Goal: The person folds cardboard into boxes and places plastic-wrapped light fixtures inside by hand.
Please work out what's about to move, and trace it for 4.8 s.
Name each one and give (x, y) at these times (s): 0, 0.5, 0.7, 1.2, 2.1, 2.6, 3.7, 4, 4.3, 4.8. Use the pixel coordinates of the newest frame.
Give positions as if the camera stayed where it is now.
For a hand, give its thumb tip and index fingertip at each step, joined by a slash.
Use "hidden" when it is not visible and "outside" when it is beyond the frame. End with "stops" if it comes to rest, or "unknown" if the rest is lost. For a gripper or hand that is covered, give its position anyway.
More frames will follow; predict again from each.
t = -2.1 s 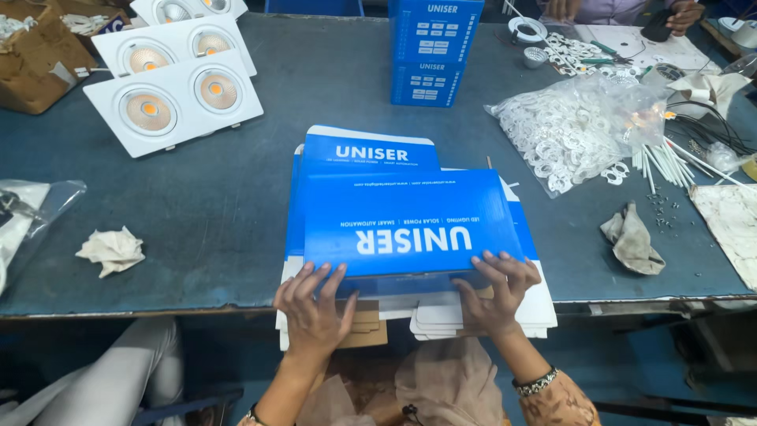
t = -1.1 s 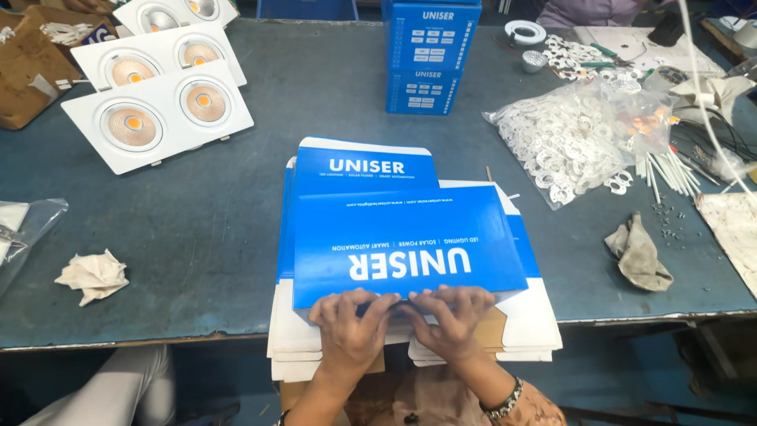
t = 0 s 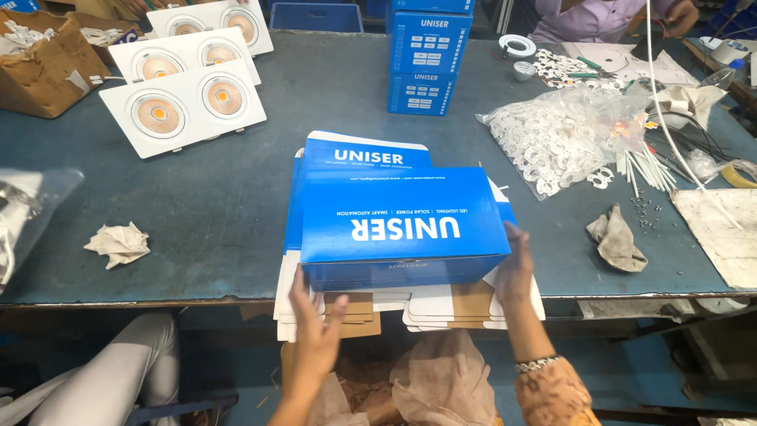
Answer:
closed blue UNISER box: (405, 227) (409, 180) (437, 159) (440, 139) (441, 128) (441, 128) (479, 121) (439, 123) (429, 104) (435, 95)
blue UNISER folding carton with brown interior: (367, 155) (367, 155) (367, 155) (367, 155) (367, 155) (402, 227) (386, 253) (382, 259) (380, 249) (384, 240)
stack of flat blue and white cartons: (402, 303) (402, 303) (402, 303) (402, 303) (402, 303) (409, 264) (396, 275) (394, 277) (381, 267) (356, 255)
left hand: (343, 296)/(297, 265) (363, 179)/(323, 156) (403, 148)/(384, 137) (389, 232)/(380, 214) (291, 277)/(270, 273) (309, 285)/(279, 273) unknown
right hand: (522, 237)/(506, 222) (469, 261)/(475, 232) (451, 269)/(458, 237) (408, 199)/(422, 152) (559, 292)/(561, 294) (537, 286)/(532, 292) (450, 223)/(475, 169) (420, 183)/(426, 132) (411, 173)/(415, 124) (423, 159)/(432, 112)

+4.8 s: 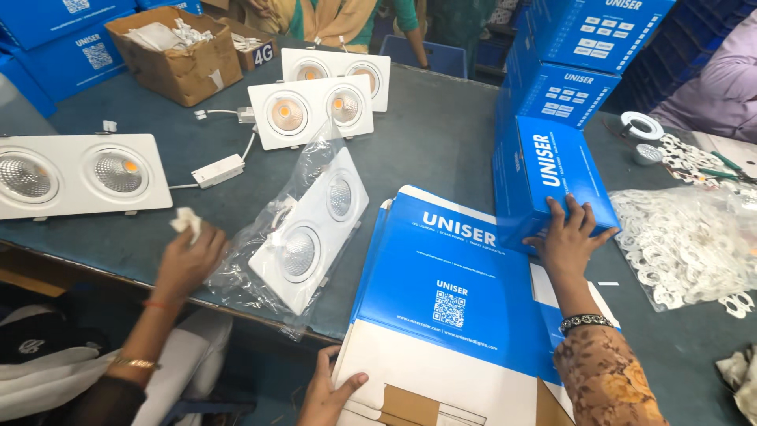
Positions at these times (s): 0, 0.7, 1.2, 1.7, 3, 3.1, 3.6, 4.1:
closed blue UNISER box: (551, 183) (549, 179) (560, 176) (559, 174) (577, 196) stops
blue UNISER folding carton with brown interior: (467, 317) (464, 322) (455, 332) (448, 333) (459, 327) (457, 328) (453, 325) (524, 336)
stack of flat blue and white cartons: (464, 343) (457, 352) (447, 359) (441, 362) (444, 347) (442, 347) (441, 348) (440, 398)
left hand: (364, 372)/(344, 349) (355, 379)/(332, 355) (345, 374)/(316, 350) (334, 381)/(316, 363) (331, 378)/(303, 348) (329, 379)/(306, 349) (332, 343)/(314, 322) (330, 333)/(332, 313)
right hand: (524, 243)/(548, 201) (522, 235)/(545, 194) (534, 229)/(556, 190) (530, 235)/(553, 190) outside/(613, 413) (594, 425)/(613, 411) (587, 414)/(596, 399) outside

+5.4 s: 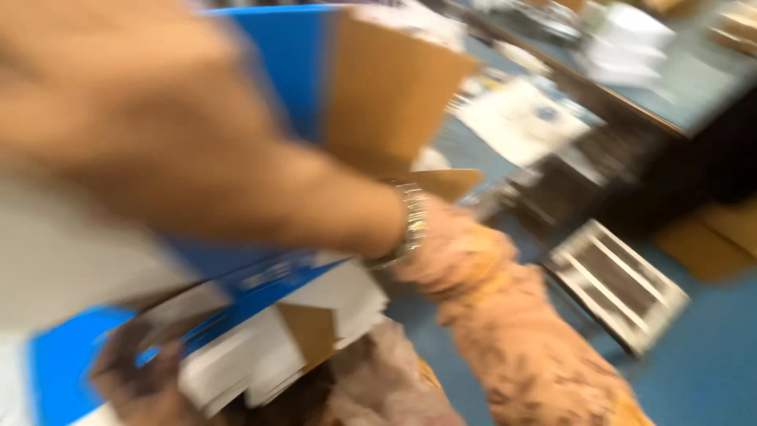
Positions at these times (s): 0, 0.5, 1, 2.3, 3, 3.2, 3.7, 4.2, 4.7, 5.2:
blue UNISER folding carton with brown interior: (278, 154) (257, 203) (242, 236) (155, 132) (210, 284) (209, 268) (219, 284) (208, 277) (240, 253) (249, 238)

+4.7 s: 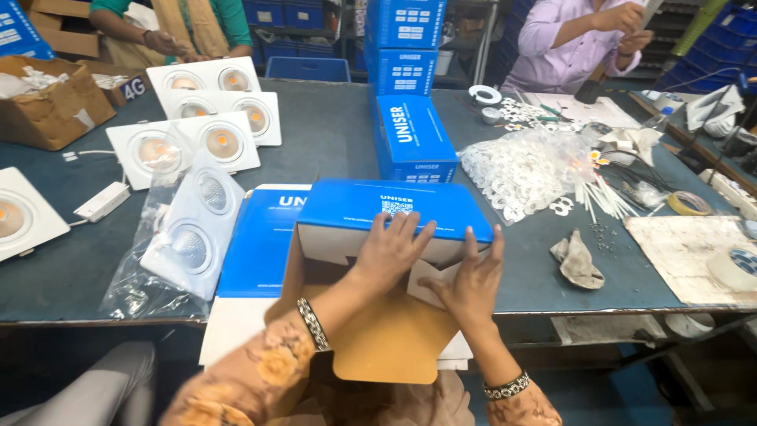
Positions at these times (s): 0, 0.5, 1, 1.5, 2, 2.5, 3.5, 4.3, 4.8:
blue UNISER folding carton with brown interior: (390, 260) (391, 251) (390, 243) (397, 244) (390, 238) (395, 282) (325, 245) (333, 218) (347, 220)
left hand: (415, 242)/(432, 216) (280, 288)/(268, 235) (359, 269)/(307, 233) (362, 254)/(312, 246) (352, 240)/(297, 231) (315, 339)/(271, 273) (310, 292)/(282, 284) (325, 281)/(325, 231) (334, 280)/(339, 232)
right hand: (419, 281)/(470, 228) (428, 269)/(467, 233) (429, 267)/(464, 229) (432, 254)/(469, 230) (435, 261)/(471, 229) (497, 299)/(498, 274) (406, 294)/(390, 239) (371, 289)/(354, 242) (382, 287)/(375, 246)

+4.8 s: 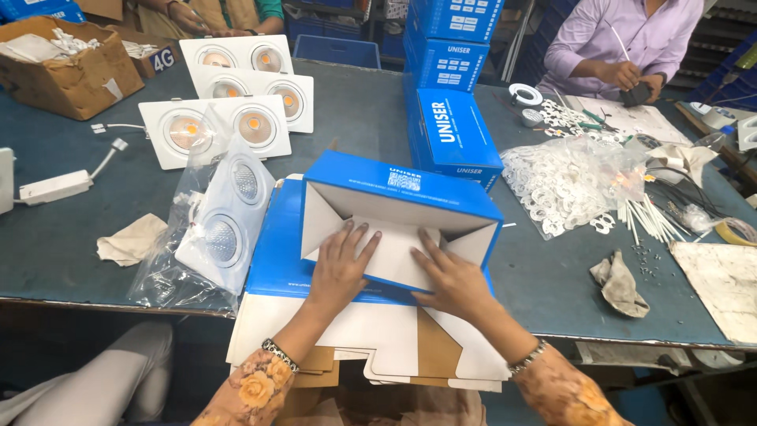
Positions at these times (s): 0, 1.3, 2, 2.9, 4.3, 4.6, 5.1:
blue UNISER folding carton with brown interior: (400, 225) (433, 263) (454, 237) (445, 230) (412, 234) (417, 234) (421, 249)
plastic-wrapped white twin light fixture: (227, 213) (227, 213) (227, 213) (228, 216) (408, 232) (397, 254) (406, 279)
left hand: (368, 277)/(380, 231) (282, 228)/(291, 208) (347, 314)/(345, 288) (228, 189)/(205, 181) (415, 249)/(420, 239) (402, 280)/(409, 274) (402, 323)/(422, 304)
right hand: (418, 291)/(416, 248) (504, 321)/(495, 320) (588, 269)/(562, 255) (489, 283)/(552, 240) (518, 274)/(515, 259) (517, 275)/(516, 258) (489, 279)/(497, 235)

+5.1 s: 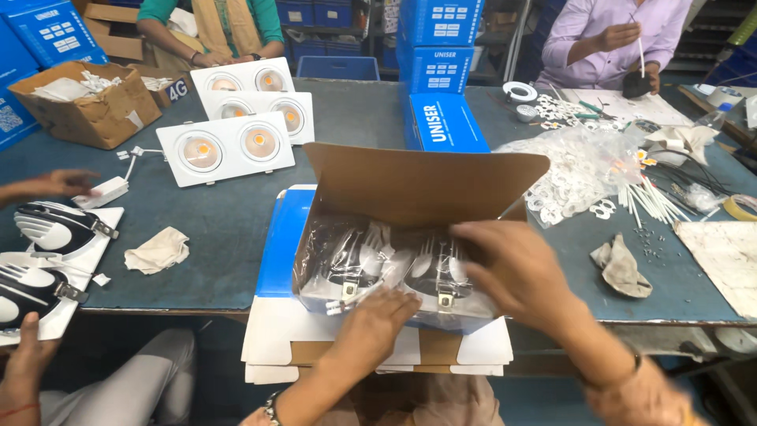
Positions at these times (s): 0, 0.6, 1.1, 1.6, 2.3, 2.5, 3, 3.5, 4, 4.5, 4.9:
blue UNISER folding carton with brown interior: (414, 243) (414, 243) (414, 243) (414, 243) (414, 243) (414, 243) (393, 214) (393, 216) (393, 216) (390, 215) (404, 208)
plastic-wrapped white twin light fixture: (396, 275) (401, 265) (396, 269) (407, 213) (396, 229) (397, 227) (388, 224) (388, 225) (376, 226) (389, 211) (400, 193)
left hand: (395, 317)/(414, 298) (375, 207)/(356, 205) (370, 221)/(349, 220) (370, 164)/(352, 178) (368, 188)/(356, 188) (370, 190)/(359, 189) (342, 255)/(346, 244) (344, 257)/(337, 244) (352, 269)/(343, 245) (350, 273)/(327, 247) (327, 216)/(310, 207)
right hand: (467, 264)/(471, 222) (424, 229)/(440, 222) (434, 231)/(458, 242) (456, 169)/(473, 185) (428, 194)/(441, 198) (425, 190)/(439, 194) (435, 258)/(435, 253) (434, 232)/(441, 221) (374, 201)/(392, 208) (400, 160)/(393, 158) (403, 134)/(408, 132)

